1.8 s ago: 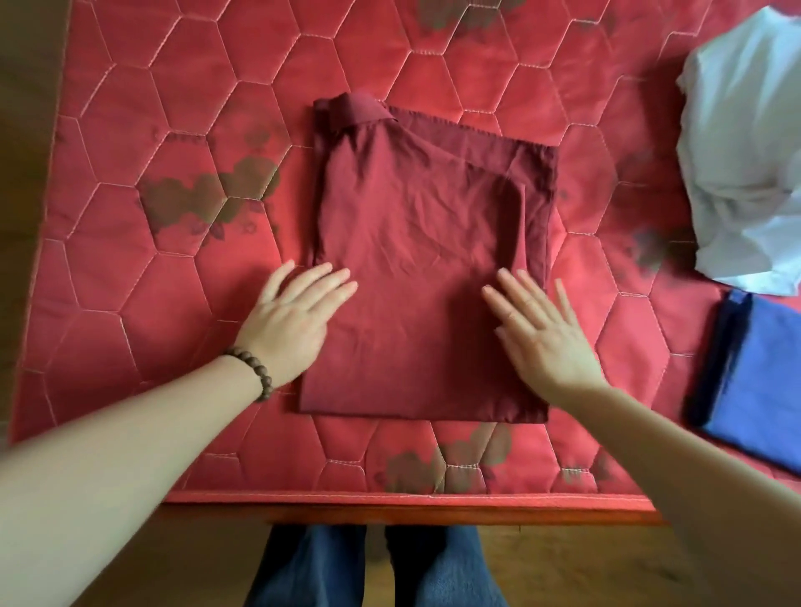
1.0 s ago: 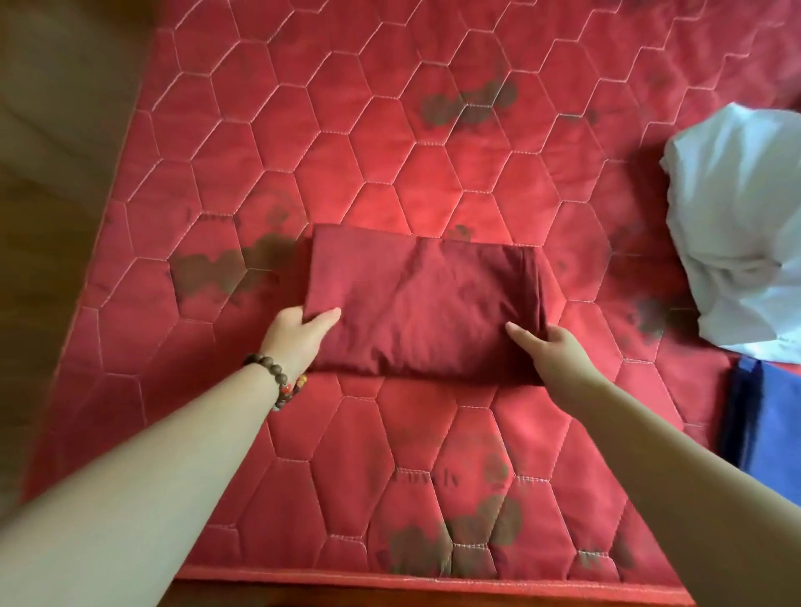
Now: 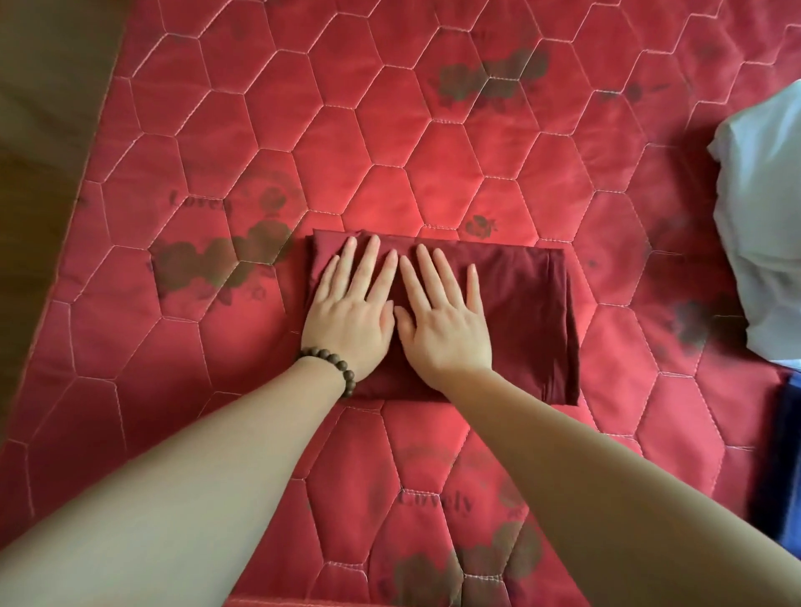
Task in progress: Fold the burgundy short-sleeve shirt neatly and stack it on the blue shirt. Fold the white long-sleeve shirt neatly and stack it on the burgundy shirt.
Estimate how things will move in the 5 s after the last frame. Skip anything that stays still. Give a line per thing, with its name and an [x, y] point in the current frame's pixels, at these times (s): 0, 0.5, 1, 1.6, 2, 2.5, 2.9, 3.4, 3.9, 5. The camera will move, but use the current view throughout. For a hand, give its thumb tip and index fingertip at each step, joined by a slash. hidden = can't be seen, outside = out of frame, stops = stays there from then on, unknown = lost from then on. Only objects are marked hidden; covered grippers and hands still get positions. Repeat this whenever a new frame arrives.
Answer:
burgundy short-sleeve shirt: [444, 319] [435, 316] [436, 317] [452, 339] [505, 377] outside outside outside outside outside
white long-sleeve shirt: [766, 219] [766, 219] [766, 219] [766, 219] [766, 219] [766, 219] [766, 219] [766, 219] [766, 219] [577, 246]
left hand: [385, 302]/[386, 256] [387, 306]/[387, 253] [386, 303]/[380, 246] [371, 316]/[358, 278] [404, 341]/[400, 290] outside outside outside outside [520, 207]/[511, 234]
right hand: [400, 307]/[408, 260] [480, 314]/[492, 266] [487, 311]/[506, 264] [511, 326]/[536, 292] [594, 362]/[595, 326] outside outside outside outside [594, 261]/[568, 235]

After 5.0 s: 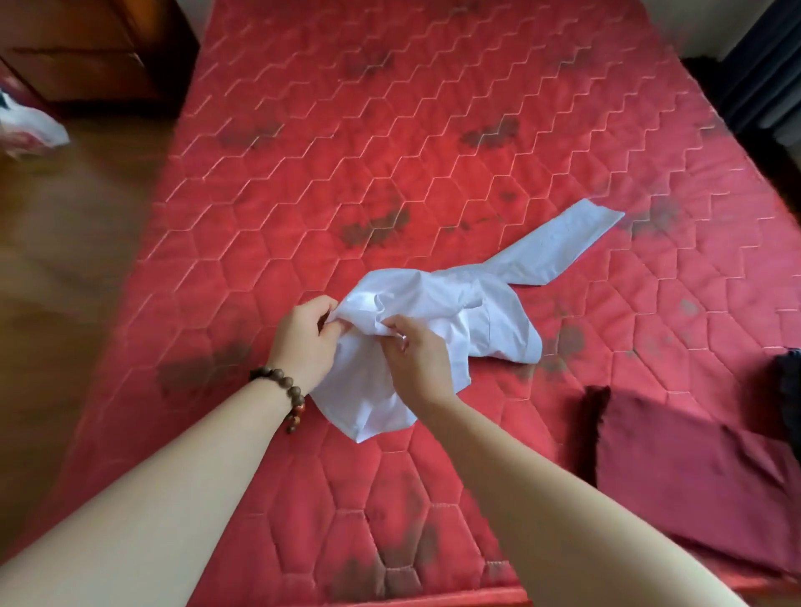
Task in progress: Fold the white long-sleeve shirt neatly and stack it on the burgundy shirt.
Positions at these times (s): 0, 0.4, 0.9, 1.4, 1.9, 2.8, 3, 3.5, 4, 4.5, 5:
white long-sleeve shirt: [425, 325] [361, 378] [381, 381] [371, 356] [331, 308] outside outside hidden hidden hidden hidden
left hand: [339, 320]/[333, 333] [272, 414]/[256, 392] [356, 393]/[344, 374] [306, 342]/[296, 350] unknown
right hand: [387, 338]/[376, 327] [328, 421]/[330, 401] [441, 372]/[449, 363] [403, 291]/[435, 302] unknown

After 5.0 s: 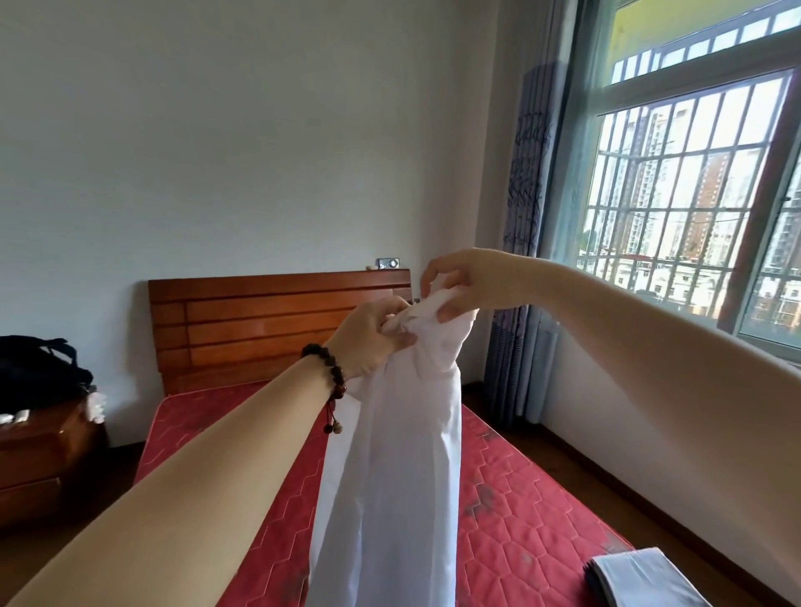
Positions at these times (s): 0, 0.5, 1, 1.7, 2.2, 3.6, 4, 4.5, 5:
white long-sleeve shirt: [398, 457] [389, 464] [413, 456] [357, 461] [361, 463] [343, 483] [355, 460] [386, 512] outside
left hand: [420, 335]/[421, 325] [422, 359]/[395, 347] [401, 373]/[400, 347] [371, 363]/[374, 362] [344, 377]/[341, 377] [309, 363]/[308, 362] [308, 482]/[286, 498] [296, 559]/[270, 589] outside
right hand: [434, 320]/[421, 300] [409, 299]/[420, 301] [422, 290]/[435, 291] [422, 330]/[442, 328] [391, 298]/[405, 295] [378, 330]/[378, 320] [347, 325]/[357, 313] [433, 338]/[433, 320] [519, 542]/[514, 498]

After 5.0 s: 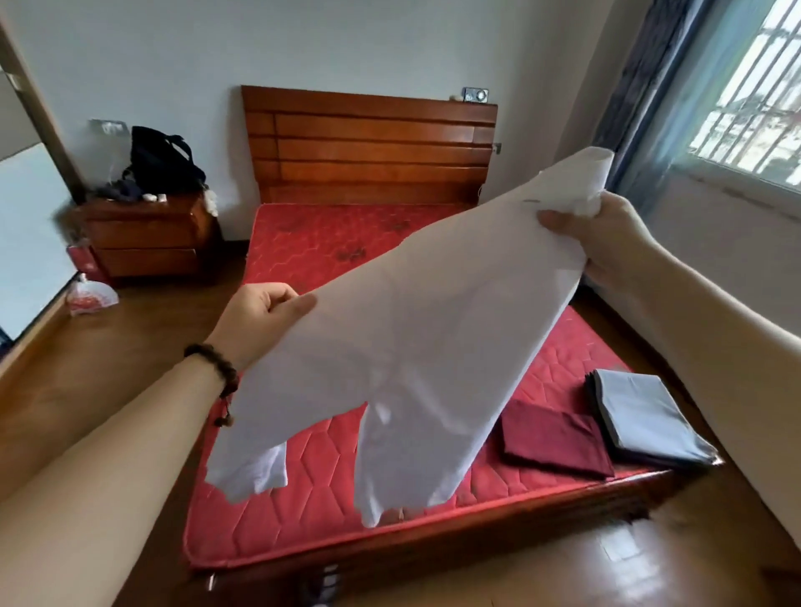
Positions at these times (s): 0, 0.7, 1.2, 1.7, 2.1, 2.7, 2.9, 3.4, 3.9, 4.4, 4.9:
white long-sleeve shirt: [438, 332] [374, 370] [369, 374] [369, 389] [362, 374] [364, 378] [364, 382] [363, 389] [361, 408] [361, 410] [359, 419]
left hand: [314, 293]/[304, 318] [296, 343]/[282, 352] [303, 338]/[295, 348] [330, 352]/[316, 355] [324, 334]/[311, 331] [364, 361]/[352, 350] [366, 361]/[352, 349] [361, 380]/[360, 372] [352, 422]/[344, 404] [343, 467]/[336, 446] [347, 491]/[339, 465]
right hand: [535, 215]/[540, 198] [408, 297]/[408, 291] [393, 308]/[393, 308] [384, 334]/[398, 336] [379, 322]/[387, 318] [368, 331]/[368, 318] [370, 329]/[370, 319] [362, 386]/[362, 373] [374, 418]/[374, 401] [388, 459]/[395, 440] [379, 490]/[383, 471]

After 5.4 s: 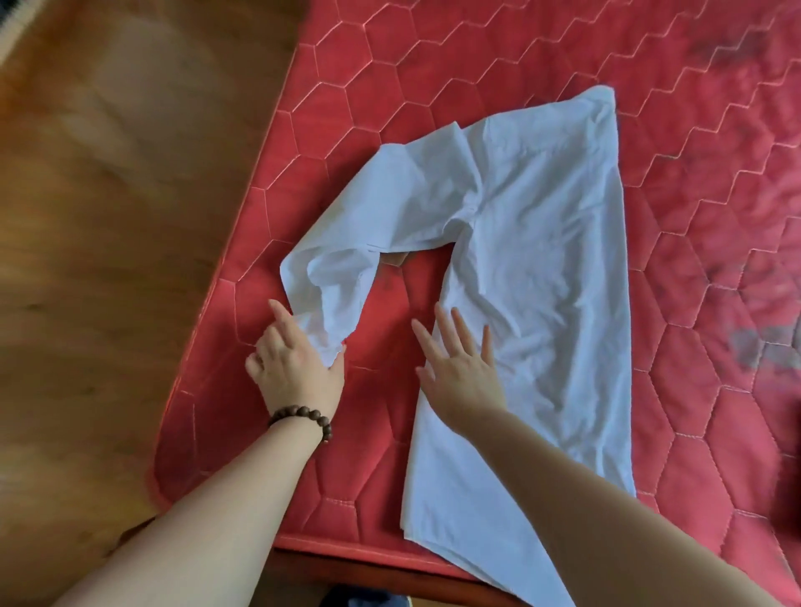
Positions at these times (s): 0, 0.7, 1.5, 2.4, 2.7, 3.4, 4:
white long-sleeve shirt: [519, 319] [505, 229] [494, 197] [488, 205] [486, 205] [463, 197] [534, 152]
left hand: [343, 351]/[276, 308] [224, 271]/[220, 242] [223, 224]/[221, 210] [226, 231]/[212, 254] [212, 236]/[223, 269] [103, 114]/[77, 74] [515, 149]/[540, 138]
right hand: [420, 362]/[417, 314] [405, 244]/[392, 212] [393, 212]/[384, 198] [308, 244]/[300, 216] [313, 246]/[305, 209] [387, 216]/[409, 187] outside

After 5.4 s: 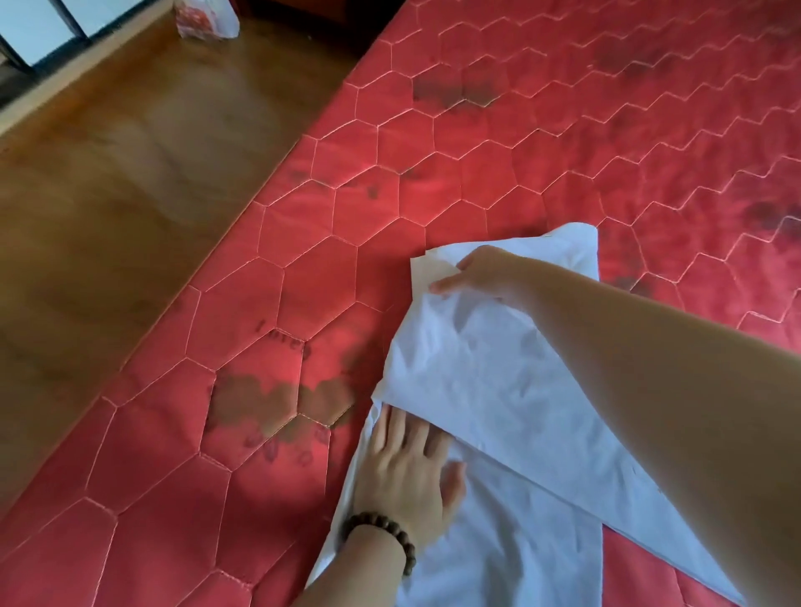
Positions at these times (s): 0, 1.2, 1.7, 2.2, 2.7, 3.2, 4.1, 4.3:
white long-sleeve shirt: [494, 426] [506, 459] [492, 449] [503, 444] [495, 427] [527, 438] [500, 433] [494, 431]
left hand: [453, 467]/[439, 425] [461, 459]/[462, 450] [455, 366]/[462, 330] [482, 381]/[481, 332] [655, 479]/[672, 426] [730, 470]/[716, 433] [407, 425]/[418, 363] [405, 407]/[414, 368]
right hand: [425, 289]/[455, 290] [600, 392]/[627, 406] [626, 377]/[640, 361] [587, 441]/[586, 394] [765, 503]/outside outside [518, 369]/[514, 337] [476, 294]/[476, 279]

